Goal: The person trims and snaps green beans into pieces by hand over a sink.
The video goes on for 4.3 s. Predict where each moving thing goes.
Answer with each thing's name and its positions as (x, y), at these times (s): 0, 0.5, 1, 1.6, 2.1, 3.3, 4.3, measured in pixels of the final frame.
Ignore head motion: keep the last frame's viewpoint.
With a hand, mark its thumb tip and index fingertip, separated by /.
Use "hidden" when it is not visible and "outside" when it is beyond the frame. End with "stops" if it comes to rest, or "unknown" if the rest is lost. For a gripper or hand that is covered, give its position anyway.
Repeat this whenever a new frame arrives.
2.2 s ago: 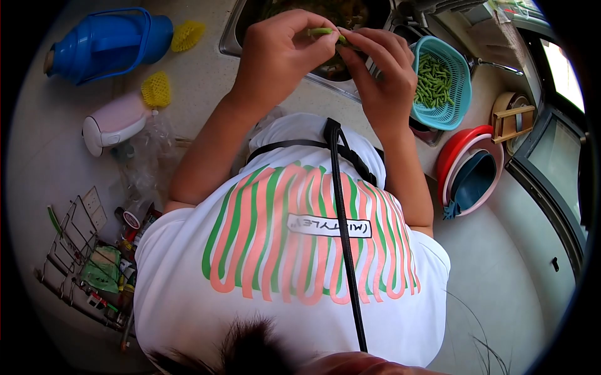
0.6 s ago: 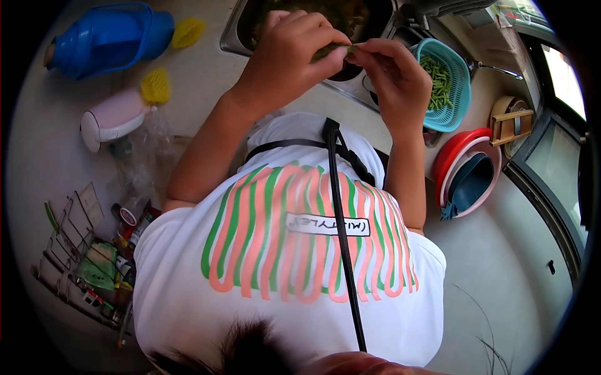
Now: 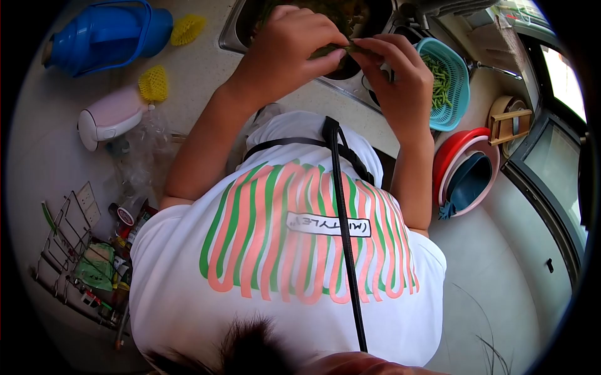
green bean: (345, 48) (345, 39) (335, 26) (329, 28) (330, 35) (354, 65) (366, 67)
left hand: (339, 54)/(342, 43) (336, 42)/(340, 31) (338, 34)/(340, 26) (338, 35)/(333, 27) (338, 41)/(337, 30) (373, 78)/(376, 58) (364, 72)/(374, 56)
right hand: (363, 57)/(363, 45) (361, 47)/(363, 43) (360, 50)/(361, 41) (364, 39)/(368, 21) (356, 46)/(355, 38) (408, 81)/(401, 65) (386, 78)/(390, 67)

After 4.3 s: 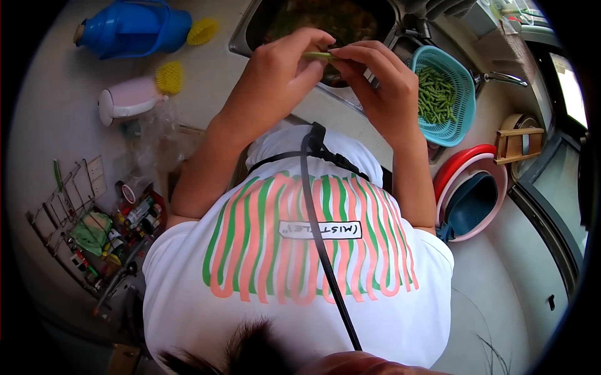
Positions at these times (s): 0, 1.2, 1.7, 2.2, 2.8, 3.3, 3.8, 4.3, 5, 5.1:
green bean: (320, 55) (330, 43) (319, 52) (313, 42) (342, 57) (336, 72) (327, 52) (327, 51) (305, 23) (304, 21)
left hand: (321, 61)/(331, 46) (314, 42)/(324, 44) (316, 52)/(313, 50) (306, 47)/(326, 30) (327, 66)/(331, 44) (324, 71)/(326, 64) (310, 48)/(320, 48) (287, 61)/(287, 56) (291, 22)/(293, 16) (290, 20)/(290, 15)
right hand: (343, 66)/(340, 52) (335, 58)/(340, 45) (335, 64)/(334, 54) (446, 91)/(459, 86) (352, 71)/(353, 59) (346, 81)/(346, 71) (326, 65)/(334, 55) (337, 53)/(317, 41) (306, 34)/(308, 29) (307, 32)/(309, 27)

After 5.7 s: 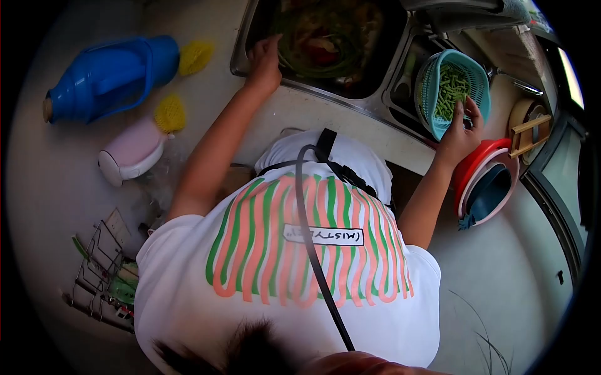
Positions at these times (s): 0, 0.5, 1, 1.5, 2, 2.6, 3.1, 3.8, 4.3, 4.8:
long green bean: hidden hidden hidden (353, 70) (367, 138) (384, 142) (416, 130) (405, 144) (396, 140) (374, 133)
left hand: (277, 57)/(279, 43) (324, 43)/(329, 32) (330, 22)/(328, 16) (344, 72)/(345, 60) (368, 165)/(364, 150) (381, 148)/(383, 130) (328, 55)/(325, 29) (393, 149)/(402, 139) (390, 143)/(394, 129) (371, 145)/(390, 133)
right hand: (461, 102)/(467, 97) (398, 86)/(399, 74) (382, 86)/(382, 74) (365, 87)/(366, 67) (387, 105)/(393, 95) (401, 138)/(390, 123) (462, 144)/(448, 123) (413, 156)/(418, 146) (404, 146)/(403, 151) (398, 152)/(398, 134)

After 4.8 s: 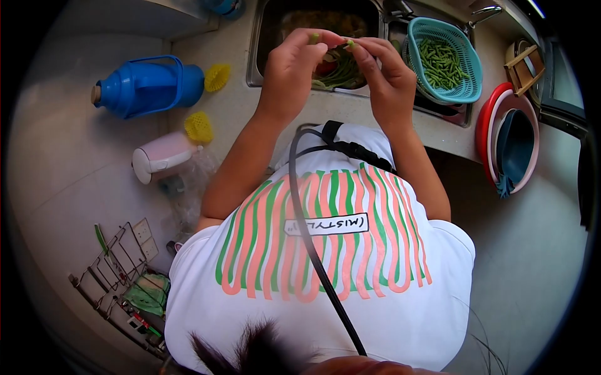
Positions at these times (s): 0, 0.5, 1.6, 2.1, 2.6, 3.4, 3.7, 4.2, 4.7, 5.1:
long green bean: (327, 41) (348, 56) (313, 37) (342, 58) (334, 56) (315, 37) (341, 51) (345, 57) (329, 58) (322, 70)
left hand: (323, 43)/(339, 38) (335, 60)/(339, 53) (300, 38)/(315, 27) (337, 59)/(335, 31) (329, 60)/(328, 51) (300, 39)/(316, 27) (331, 54)/(332, 30) (334, 65)/(335, 55) (330, 51)/(333, 48) (303, 33)/(317, 27)
right hand: (357, 54)/(351, 43) (383, 61)/(382, 35) (381, 49)/(382, 42) (350, 68)/(347, 53) (347, 61)/(346, 53) (444, 44)/(445, 40) (414, 57)/(421, 34) (360, 62)/(356, 54) (350, 63)/(342, 54) (350, 61)/(339, 54)

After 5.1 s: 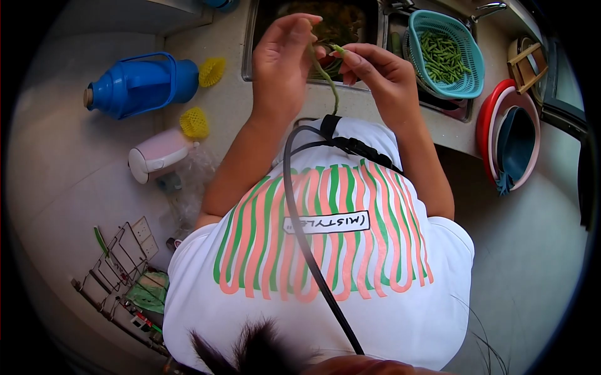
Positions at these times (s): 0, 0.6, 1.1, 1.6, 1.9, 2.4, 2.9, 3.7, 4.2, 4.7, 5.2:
long green bean: (320, 67) (331, 46) (331, 41) (314, 41) (339, 51) (344, 45) (339, 40) (316, 27) (340, 39) (343, 40) (339, 36)
left hand: (301, 28)/(315, 21) (329, 45)/(327, 42) (338, 44)/(334, 41) (320, 53)/(316, 26) (349, 68)/(343, 33) (336, 52)/(336, 41) (333, 40)/(334, 33) (315, 31)/(323, 8) (334, 46)/(335, 35) (337, 43)/(339, 34) (328, 30)/(339, 28)
right hand: (351, 58)/(339, 50) (344, 61)/(340, 47) (350, 57)/(345, 45) (447, 52)/(461, 36) (348, 61)/(343, 46) (359, 54)/(359, 42) (347, 49)/(352, 42) (431, 40)/(450, 32) (361, 48)/(358, 37) (355, 49)/(357, 40) (352, 54)/(353, 41)

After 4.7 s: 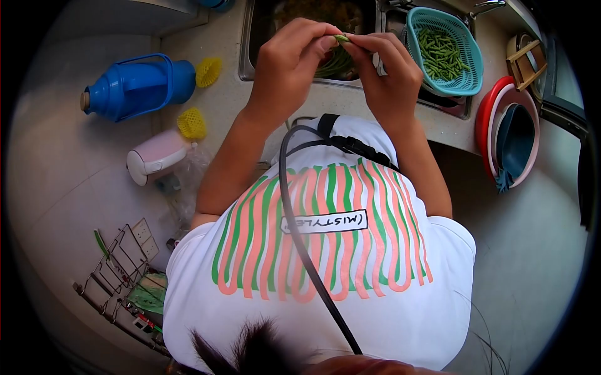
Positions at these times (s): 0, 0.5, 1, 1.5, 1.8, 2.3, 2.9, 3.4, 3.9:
long green bean: (340, 39) (336, 36) (307, 48) (351, 47) (340, 48) (336, 53) (320, 57) (327, 46) (301, 61)
left hand: (333, 42)/(335, 33) (324, 30)/(335, 27) (320, 29)/outside (339, 52)/(343, 39) (330, 56)/(329, 45) (326, 57)/(328, 47) (300, 26)/(316, 29) (321, 46)/(321, 44) (302, 34)/(310, 43)
right hand: (352, 48)/(353, 39) (348, 53)/(350, 40) (428, 39)/(431, 32) (368, 55)/(364, 38) (359, 55)/(359, 46) (353, 57)/(351, 50) (348, 60)/(344, 48) (346, 55)/(340, 42) (423, 42)/(425, 27)

